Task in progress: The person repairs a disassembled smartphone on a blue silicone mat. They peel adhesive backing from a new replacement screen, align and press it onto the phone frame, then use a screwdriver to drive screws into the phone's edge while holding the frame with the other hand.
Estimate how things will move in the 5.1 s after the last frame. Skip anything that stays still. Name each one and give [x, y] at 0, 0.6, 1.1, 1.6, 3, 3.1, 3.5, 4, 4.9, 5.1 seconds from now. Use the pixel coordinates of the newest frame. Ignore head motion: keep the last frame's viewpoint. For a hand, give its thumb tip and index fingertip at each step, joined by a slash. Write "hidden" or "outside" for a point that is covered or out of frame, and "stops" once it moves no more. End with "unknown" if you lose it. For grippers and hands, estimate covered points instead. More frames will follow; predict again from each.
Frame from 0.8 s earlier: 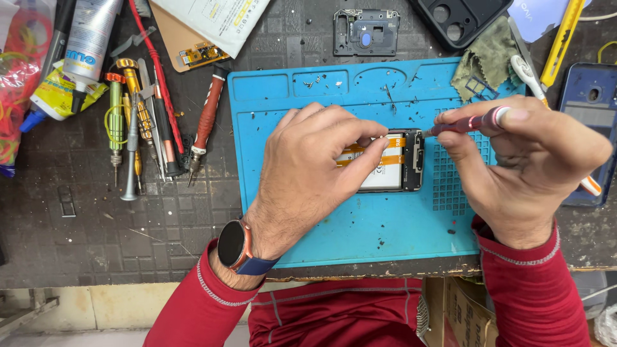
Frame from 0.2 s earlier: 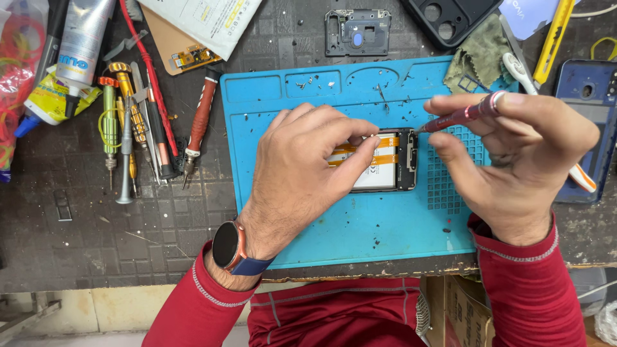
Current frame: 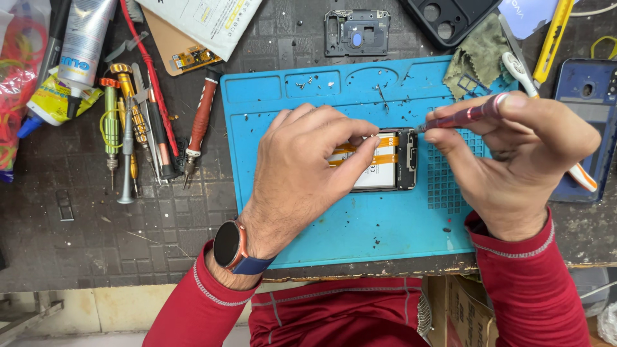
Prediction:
dark red metal precision screwdriver: [463, 116] [476, 143] [463, 140] [463, 136] [473, 146] [473, 146] [471, 148] [468, 148] [467, 142] [467, 142]
left hand: [371, 143]/[368, 137] [374, 150]/[371, 144] [372, 152]/[373, 142] [372, 151]/[374, 141] [372, 144]/[371, 123] [372, 141]/[371, 122] [345, 119]/[343, 103] [307, 92]/[303, 78] [305, 103]/[309, 93] [311, 107]/[310, 97]
right hand: [434, 131]/[510, 104] [441, 143]/[558, 128] [427, 143]/[514, 123] [427, 137]/[517, 119] [447, 152]/[522, 139] [451, 152]/[525, 141] [457, 152]/[526, 136] [461, 147]/[520, 127] stops

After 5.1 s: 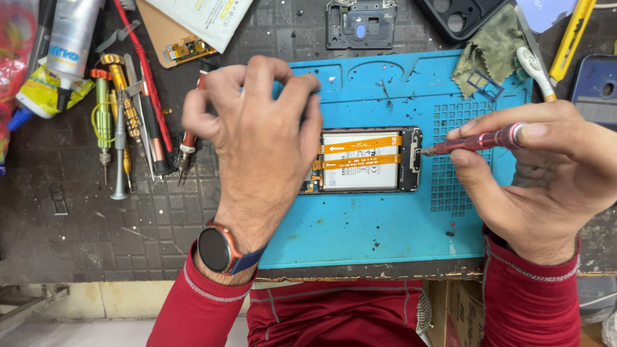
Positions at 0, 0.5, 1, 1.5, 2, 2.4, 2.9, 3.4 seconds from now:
dark red metal precision screwdriver: [474, 143] [468, 149] [463, 130] [469, 133] [468, 139] [471, 145] [471, 152] [463, 151]
left hand: [311, 102]/[310, 92] [322, 92]/[311, 88] [318, 95]/[304, 93] [321, 99]/[314, 95] [326, 91]/[316, 102] [347, 98]/[327, 99] [366, 120]/[370, 112] [373, 137]/[367, 127]
right hand: [463, 150]/[536, 131] [442, 154]/[526, 129] [439, 155]/[515, 120] [442, 151]/[530, 121] [448, 151]/[526, 129] [450, 150]/[527, 130] [450, 155]/[529, 141] [444, 158]/[515, 138]

